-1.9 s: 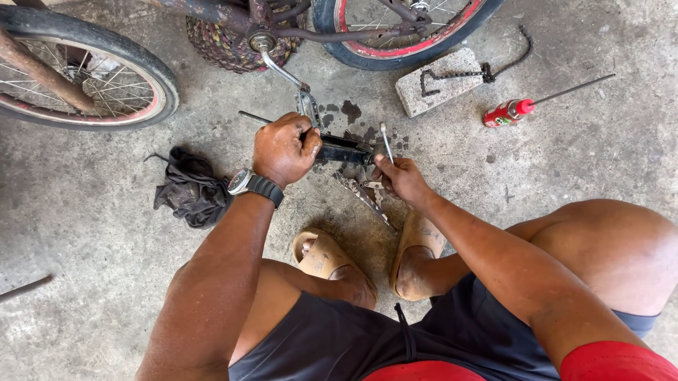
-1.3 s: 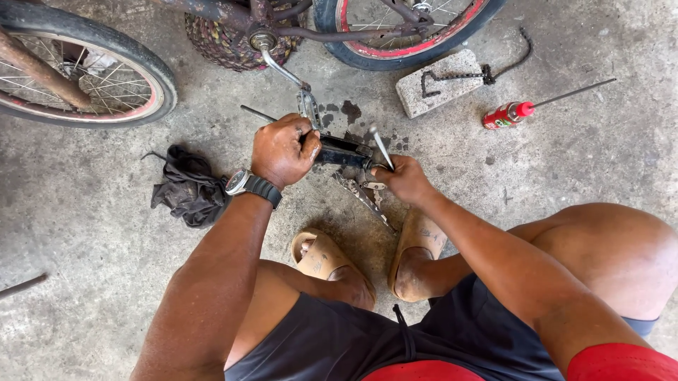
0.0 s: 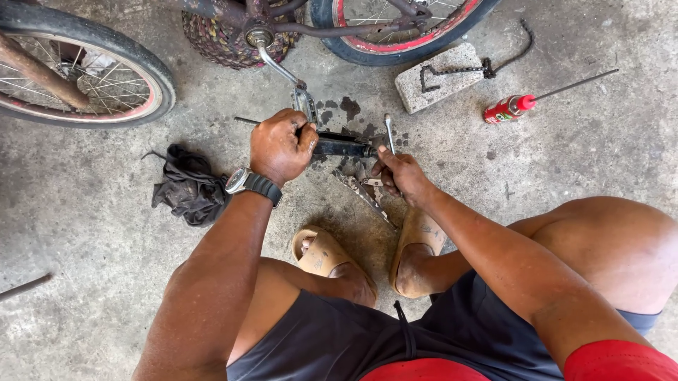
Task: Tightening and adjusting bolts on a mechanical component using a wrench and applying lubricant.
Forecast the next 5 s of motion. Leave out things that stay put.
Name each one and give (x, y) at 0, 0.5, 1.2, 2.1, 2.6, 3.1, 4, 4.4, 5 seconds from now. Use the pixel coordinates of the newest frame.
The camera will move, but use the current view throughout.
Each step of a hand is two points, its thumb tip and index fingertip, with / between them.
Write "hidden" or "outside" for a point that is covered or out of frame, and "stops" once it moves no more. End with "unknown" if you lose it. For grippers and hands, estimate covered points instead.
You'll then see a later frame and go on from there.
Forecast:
black scissor jack: (335, 145) (335, 146) (334, 146) (334, 147) (333, 145) (333, 145) (328, 141) (314, 135) (330, 142)
silver combination wrench with ring end: (392, 147) (391, 150) (392, 151) (384, 152) (381, 156) (393, 147) (386, 144) (386, 146) (394, 139)
left hand: (312, 125)/(305, 133) (311, 125)/(305, 135) (309, 128)/(302, 136) (308, 128)/(301, 136) (310, 128)/(302, 137) (308, 127)/(299, 137) (300, 124)/(294, 135) (282, 119)/(278, 132) (302, 127)/(296, 136)
right hand: (383, 148)/(375, 174) (380, 153)/(378, 172) (378, 159)/(381, 170) (375, 152)/(378, 173) (370, 161)/(376, 175) (389, 135)/(378, 167) (385, 144)/(376, 170) (389, 139)/(374, 168) (384, 141)/(381, 160)

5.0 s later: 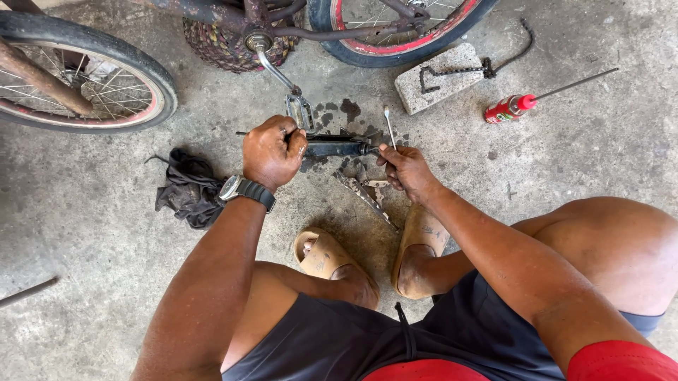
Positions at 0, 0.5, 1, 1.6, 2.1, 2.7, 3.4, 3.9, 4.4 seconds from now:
right hand: (383, 144)/(381, 163) (379, 147)/(379, 168) (380, 148)/(380, 170) (378, 149)/(377, 166) (369, 166)/(380, 175) (381, 151)/(376, 173) (389, 140)/(383, 168) (381, 145)/(384, 167) (381, 149)/(380, 171)

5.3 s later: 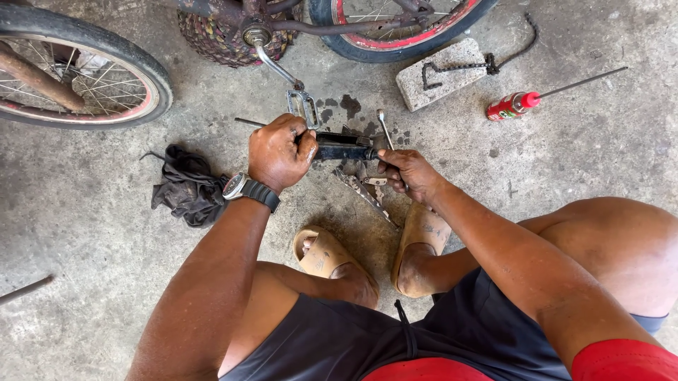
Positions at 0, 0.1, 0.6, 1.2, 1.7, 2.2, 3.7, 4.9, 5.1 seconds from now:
silver combination wrench with ring end: (391, 147) (393, 148) (390, 150) (386, 154) (387, 153) (385, 156) (388, 156) (377, 164) (365, 180)
right hand: (380, 150)/(381, 170) (380, 152)/(381, 170) (387, 138)/(382, 165) (378, 154)/(378, 174) (385, 139)/(378, 168) (371, 170)/(383, 178) (377, 160)/(382, 181) (366, 183)/(378, 192) (379, 193)/(384, 182)

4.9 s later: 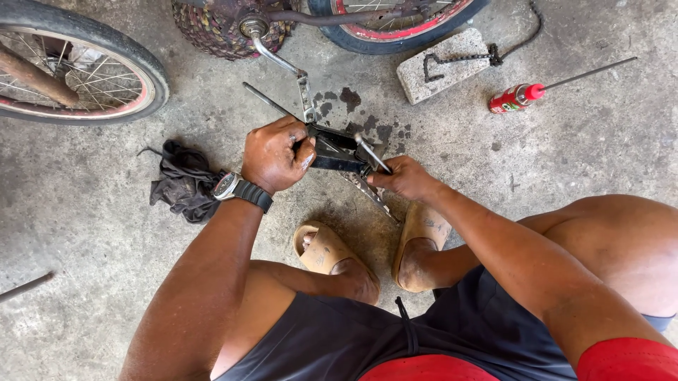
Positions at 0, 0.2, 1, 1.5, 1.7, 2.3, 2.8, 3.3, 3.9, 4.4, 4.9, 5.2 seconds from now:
black scissor jack: (334, 149) (337, 149) (356, 157) (358, 171) (367, 177) (370, 172) (368, 160) (370, 161) (370, 160) (370, 162) (375, 155) (382, 149)
silver combination wrench with ring end: (378, 160) (366, 176) (384, 167) (387, 166) (392, 156) (473, 110) (434, 128) (425, 124) (419, 127) (402, 142) (425, 125) (426, 149)
left hand: (313, 138)/(303, 149) (314, 136)/(303, 147) (341, 136)/(333, 134) (343, 169)/(333, 170) (357, 179)/(346, 184) (371, 176)/(357, 179) (369, 158)/(359, 165) (365, 158)/(360, 166) (364, 158)/(357, 166) (363, 162)/(356, 170) (365, 154)/(362, 162) (374, 130)/(368, 139)
right hand: (367, 179)/(379, 188) (380, 189)/(384, 178) (381, 186)/(390, 186) (390, 184)/(399, 190) (385, 178)/(391, 173) (460, 113)/(448, 119) (429, 129)/(424, 137) (414, 130)/(413, 137) (407, 138)/(407, 141) (394, 157)/(395, 160) (425, 111)/(420, 114) (439, 128)/(419, 141)

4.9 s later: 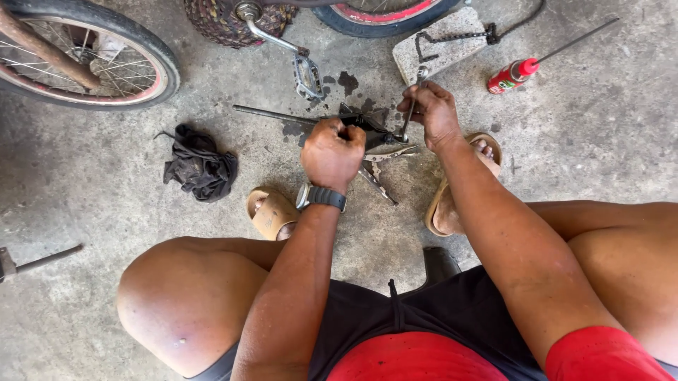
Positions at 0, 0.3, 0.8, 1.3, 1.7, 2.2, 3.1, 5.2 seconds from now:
black scissor jack: (360, 131) (368, 125) (369, 123) (323, 129) (361, 119) (354, 124) (370, 120) (363, 135)
silver combination wrench with ring end: (412, 104) (410, 124) (401, 156) (392, 134) (406, 130) (402, 165) (417, 158) hidden
left hand: (350, 129)/(348, 138) (358, 107)/(355, 116) (368, 102)/(364, 105) (294, 130)/(294, 141) (360, 106)/(355, 109) (356, 100)/(354, 99) (378, 87)/(376, 91) (360, 119)/(355, 128)
right hand: (411, 89)/(407, 93) (419, 102)/(404, 117) (388, 182)/(401, 162) (399, 133)/(392, 133) (435, 131)/(436, 141) (393, 188)/(389, 182) (424, 189)/(428, 189) outside

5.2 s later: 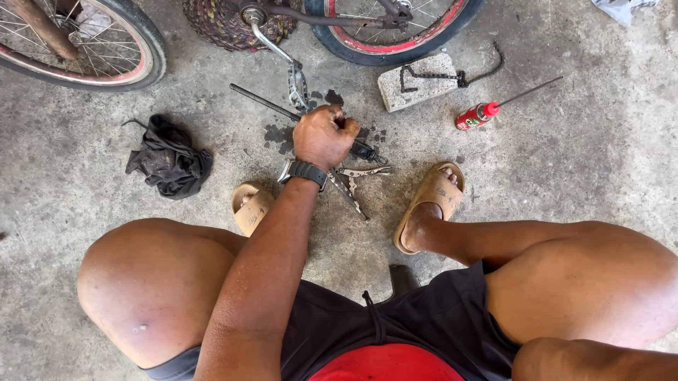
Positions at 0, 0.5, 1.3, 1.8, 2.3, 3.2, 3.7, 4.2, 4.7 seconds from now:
black scissor jack: (352, 143) (343, 150) (341, 153) (338, 151) (343, 151) (345, 151) (345, 149) stops
silver open-end wrench: hidden (444, 123) (385, 168) (372, 171) (387, 167) (394, 162) (390, 162) (388, 170) (394, 160)
left hand: (351, 127)/(345, 135) (343, 143)/(340, 148) (336, 153)/(329, 159) (337, 149)/(330, 157) (339, 142)/(332, 150) (338, 137)/(331, 147) stops
right hand: outside (428, 142)/(426, 143) (375, 171)/(374, 181) (369, 177)/(373, 174) (379, 161)/(373, 179) (381, 158)/(380, 172) (380, 160)/(378, 173) (388, 156)/(375, 177) (377, 158)/(379, 166)

